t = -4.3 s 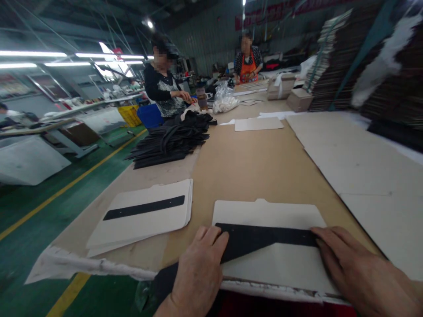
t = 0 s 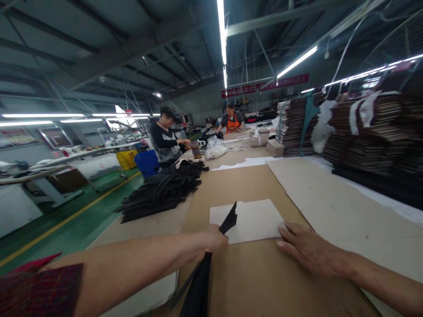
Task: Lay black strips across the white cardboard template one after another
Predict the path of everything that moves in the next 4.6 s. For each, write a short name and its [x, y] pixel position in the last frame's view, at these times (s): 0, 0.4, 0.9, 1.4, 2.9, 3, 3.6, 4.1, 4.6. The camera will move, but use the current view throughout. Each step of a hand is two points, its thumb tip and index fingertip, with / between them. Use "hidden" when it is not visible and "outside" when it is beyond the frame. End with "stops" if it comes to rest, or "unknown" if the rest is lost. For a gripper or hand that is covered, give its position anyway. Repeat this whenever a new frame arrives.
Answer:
bundle of black strips: [206, 260] [200, 312] outside outside outside outside [197, 276] [197, 274] [198, 273]
white cardboard template: [248, 221] [266, 297] [262, 289] stops
black strip: hidden hidden hidden hidden outside outside [252, 282] stops
left hand: [227, 242]/[225, 239] outside outside outside outside outside [213, 290]/[203, 285] [212, 284]/[202, 284] [213, 282]/[204, 287]

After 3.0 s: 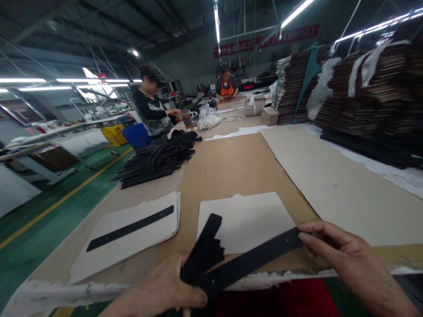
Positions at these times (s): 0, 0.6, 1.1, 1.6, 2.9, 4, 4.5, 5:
bundle of black strips: [200, 259] [193, 222] [193, 220] [194, 219] [204, 219] [200, 243] [204, 242] [209, 239]
black strip: [250, 262] [238, 222] [237, 222] [238, 221] [246, 222] [245, 218] [244, 221] [241, 216]
left hand: [208, 302]/[206, 287] [207, 228]/[199, 228] [206, 225]/[198, 228] [206, 223]/[200, 228] [203, 228]/[203, 226] [196, 244]/[216, 223] [201, 246]/[216, 225] [208, 251]/[214, 227]
right hand: [295, 234]/[296, 231] [277, 210]/[279, 211] [276, 211]/[278, 212] [276, 211]/[279, 213] [278, 224]/[283, 220] [290, 225]/[267, 212] [284, 233]/[273, 211] [281, 231]/[267, 213]

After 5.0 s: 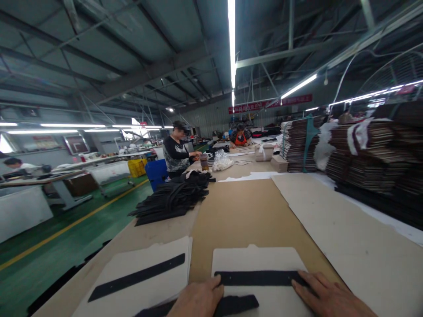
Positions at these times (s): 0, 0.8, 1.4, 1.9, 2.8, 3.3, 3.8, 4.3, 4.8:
bundle of black strips: [221, 306] [229, 195] [229, 188] [230, 183] [280, 230] outside outside outside outside
white cardboard template: [259, 284] [244, 191] [242, 186] stops
black strip: [259, 278] [244, 190] [243, 185] stops
white cardboard template: [387, 286] [387, 286] [387, 286] [387, 286] [417, 299] outside outside outside outside
left hand: outside/[227, 290] [230, 199]/[230, 194] [231, 193]/[229, 189] [227, 187]/[225, 185] unknown
right hand: [311, 310]/[290, 279] [256, 196]/[260, 191] [254, 190]/[257, 185] [256, 190]/[262, 183] outside outside outside outside outside/[267, 302]

